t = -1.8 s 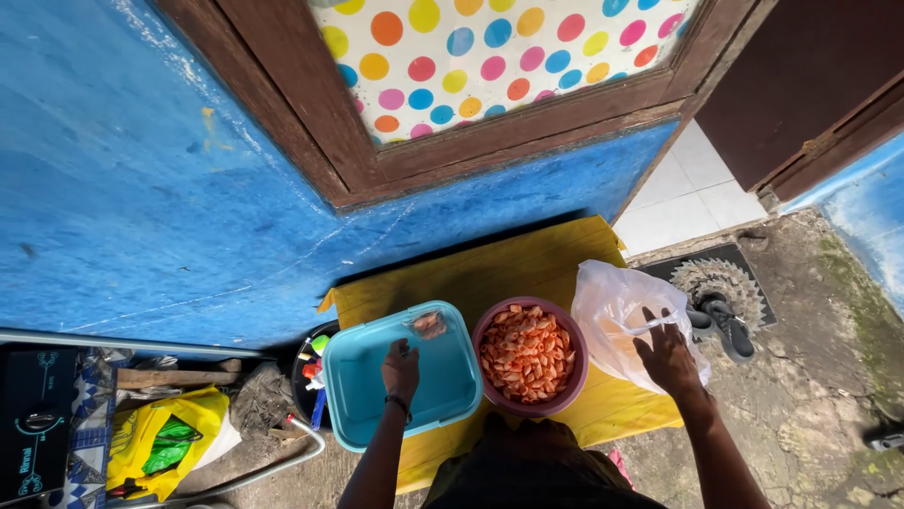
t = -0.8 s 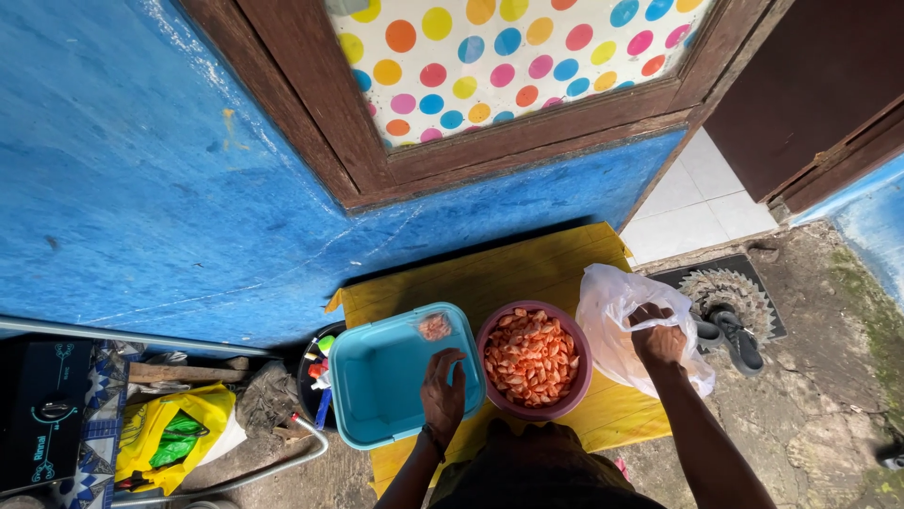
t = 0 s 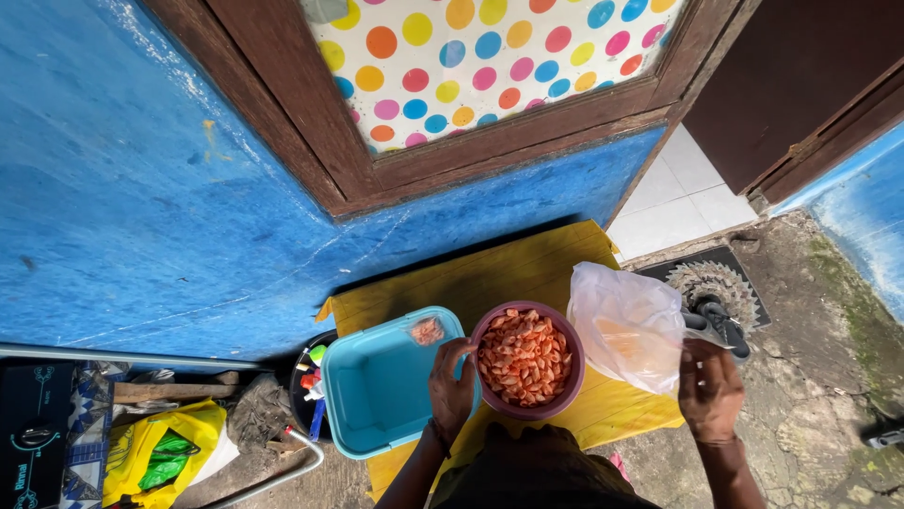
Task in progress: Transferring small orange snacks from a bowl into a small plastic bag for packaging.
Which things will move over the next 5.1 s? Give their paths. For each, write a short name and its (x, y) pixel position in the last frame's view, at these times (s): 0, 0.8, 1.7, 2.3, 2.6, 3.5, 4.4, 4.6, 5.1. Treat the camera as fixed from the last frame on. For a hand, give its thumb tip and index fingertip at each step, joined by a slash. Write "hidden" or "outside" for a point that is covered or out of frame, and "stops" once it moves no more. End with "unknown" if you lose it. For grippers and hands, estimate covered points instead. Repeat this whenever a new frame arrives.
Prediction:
small clear plastic bag: (702, 336) (533, 351) (525, 376) (500, 358) (492, 346) (486, 348) (492, 347) (495, 350) (496, 353)
left hand: (469, 356)/(475, 349) (528, 343)/(536, 331) (523, 357)/(531, 350) (490, 332)/(497, 337) (476, 326)/(483, 321) (503, 329)/(472, 326) (507, 333)/(516, 324) (481, 311)/(477, 298) (482, 315)/(482, 309)
right hand: (694, 353)/(693, 354) (557, 326)/(563, 297) (546, 354)/(553, 342) (529, 380)/(555, 342) (492, 402)/(498, 383) (514, 380)/(509, 380) (498, 389)/(499, 364) (507, 386)/(501, 366) (506, 398)/(495, 369)

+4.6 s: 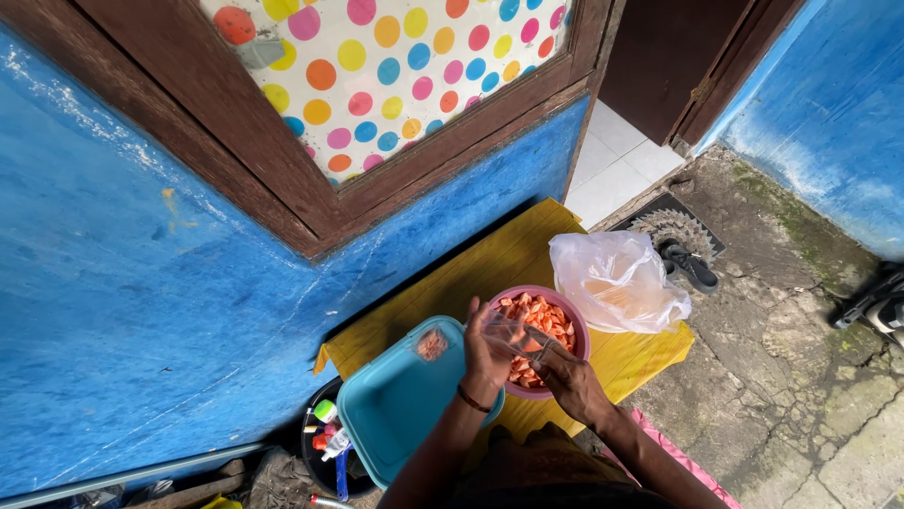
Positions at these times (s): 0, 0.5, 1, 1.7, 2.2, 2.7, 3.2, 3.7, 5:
small clear plastic bag: (511, 335) (512, 340) (509, 343) (504, 341) (487, 334) (487, 332) (493, 328) (500, 325) (513, 332)
left hand: (487, 303)/(476, 294) (488, 308)/(485, 304) (478, 314)/(481, 302) (465, 326)/(469, 320) (449, 328)/(455, 317) (449, 326)/(454, 314) (452, 322)/(457, 309) (459, 315)/(462, 303) (472, 315)/(474, 301)
right hand: (534, 364)/(522, 348) (535, 379)/(516, 355) (528, 381)/(519, 348) (546, 356)/(538, 341) (531, 361)/(523, 327) (534, 356)/(530, 353) (551, 341)/(555, 340) (562, 330)/(564, 324) (544, 337)/(552, 340)

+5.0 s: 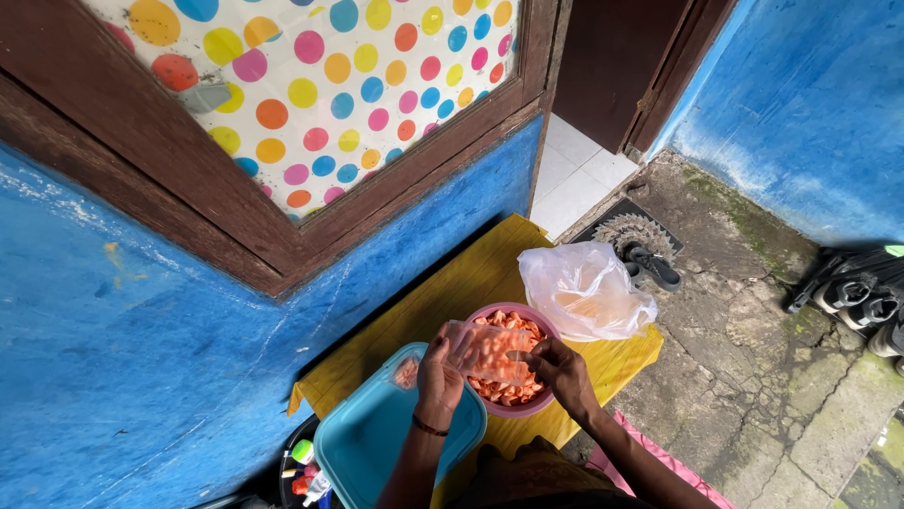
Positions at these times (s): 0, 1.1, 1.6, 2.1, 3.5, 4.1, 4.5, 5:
small clear plastic bag: (489, 352) (503, 354) (500, 339) (502, 339) (507, 360) (505, 352) stops
left hand: (447, 339)/(447, 323) (467, 345)/(469, 327) (515, 350)/(515, 356) (506, 342)/(505, 333) (487, 349)/(490, 338) (494, 343)/(480, 342) (491, 344)/(479, 345) (478, 346)/(487, 332)
right hand: (519, 356)/(527, 358) (520, 377)/(505, 362) (522, 354)/(511, 373) (523, 354)/(509, 364) (535, 365)/(536, 384) (536, 350)/(538, 361) stops

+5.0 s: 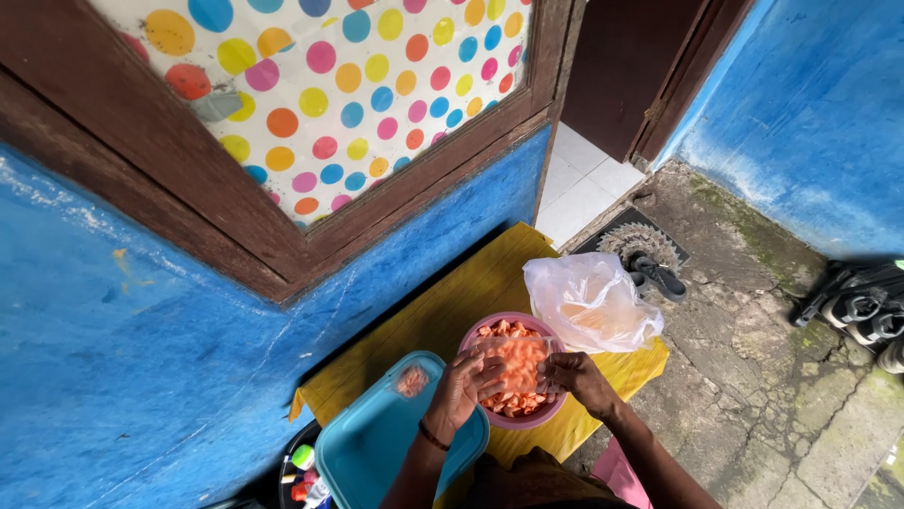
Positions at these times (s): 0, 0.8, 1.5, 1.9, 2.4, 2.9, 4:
small clear plastic bag: (508, 363) (470, 342) (475, 343) (470, 343) (485, 351) (488, 353) (493, 354)
left hand: (483, 357)/(492, 343) (445, 348)/(445, 335) (449, 348)/(450, 338) (445, 351)/(446, 338) (457, 355)/(459, 340) (459, 356)/(462, 342) (466, 353)/(464, 350)
right hand: (542, 368)/(536, 374) (535, 367)/(529, 355) (520, 373)/(511, 360) (533, 353)/(530, 352) (544, 346)/(541, 342) (542, 342)/(542, 349) (536, 347)/(538, 352)

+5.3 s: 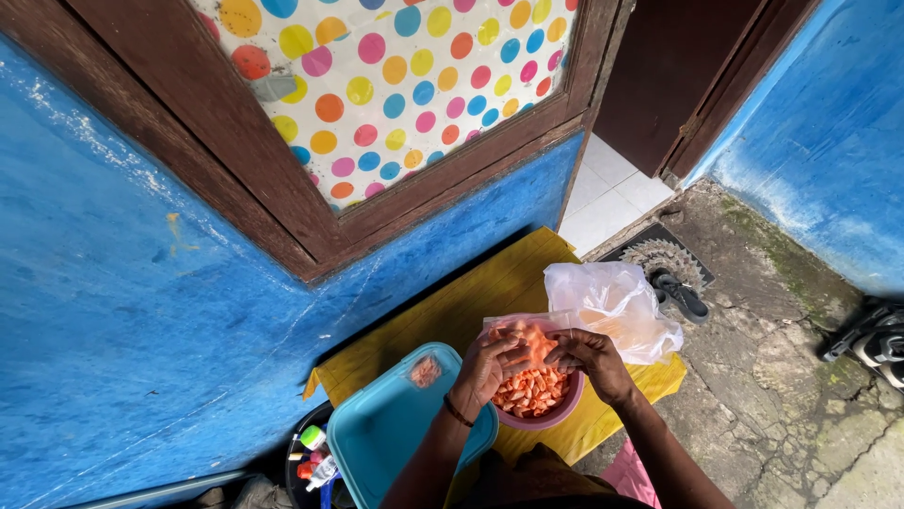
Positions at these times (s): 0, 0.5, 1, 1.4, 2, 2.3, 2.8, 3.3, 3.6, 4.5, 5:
small clear plastic bag: (524, 344) (523, 347) (520, 353) (519, 352) (515, 354) (488, 339) (489, 340) (488, 335) (502, 336) (486, 335) (481, 329)
left hand: (518, 339)/(516, 331) (517, 335)/(515, 336) (519, 338)/(512, 326) (516, 342)/(512, 331) (504, 340)/(500, 335) (473, 337)/(472, 330) (467, 345)/(467, 333) (469, 339)/(469, 329) (478, 336)/(477, 326) (465, 336)/(466, 327) (462, 334)/(462, 323)
right hand: (562, 337)/(547, 335) (557, 343)/(547, 345) (560, 346)/(554, 350) (557, 349)/(551, 353) (556, 343)/(555, 349) (548, 352)/(541, 343) (519, 371)/(511, 358) (533, 352)/(539, 344) (558, 316)/(557, 301) (564, 328)/(561, 317) (523, 389)/(519, 367)

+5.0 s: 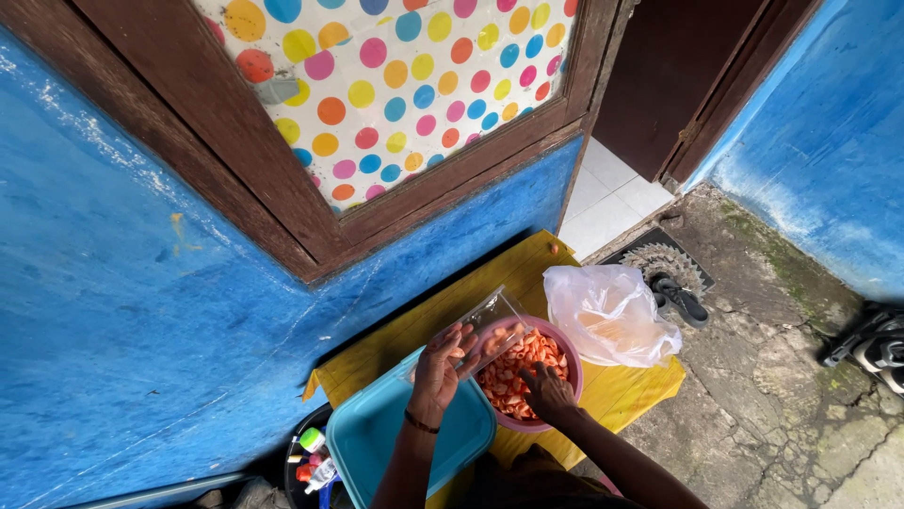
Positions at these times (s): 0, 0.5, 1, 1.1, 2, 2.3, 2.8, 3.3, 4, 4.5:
small clear plastic bag: (480, 331) (482, 332) (492, 325) (491, 326) (497, 337) (498, 336) (500, 334) (507, 341) (502, 329) (504, 331)
left hand: (460, 336)/(461, 325) (462, 337)/(461, 327) (468, 329)/(468, 317) (468, 328)/(468, 317) (476, 327)/(479, 318) (476, 328)/(481, 319) (478, 327)/(480, 319) (494, 325)/(492, 316) (527, 340)/(532, 336) (514, 336)/(521, 338)
right hand: (522, 391)/(518, 369) (528, 371)/(531, 379) (519, 376)/(520, 379) (519, 372)/(526, 383) (544, 311)/(531, 308) (548, 314)/(530, 304) (548, 331)/(549, 304) (541, 332)/(541, 347) (533, 336)/(520, 345) (535, 335)/(522, 347)

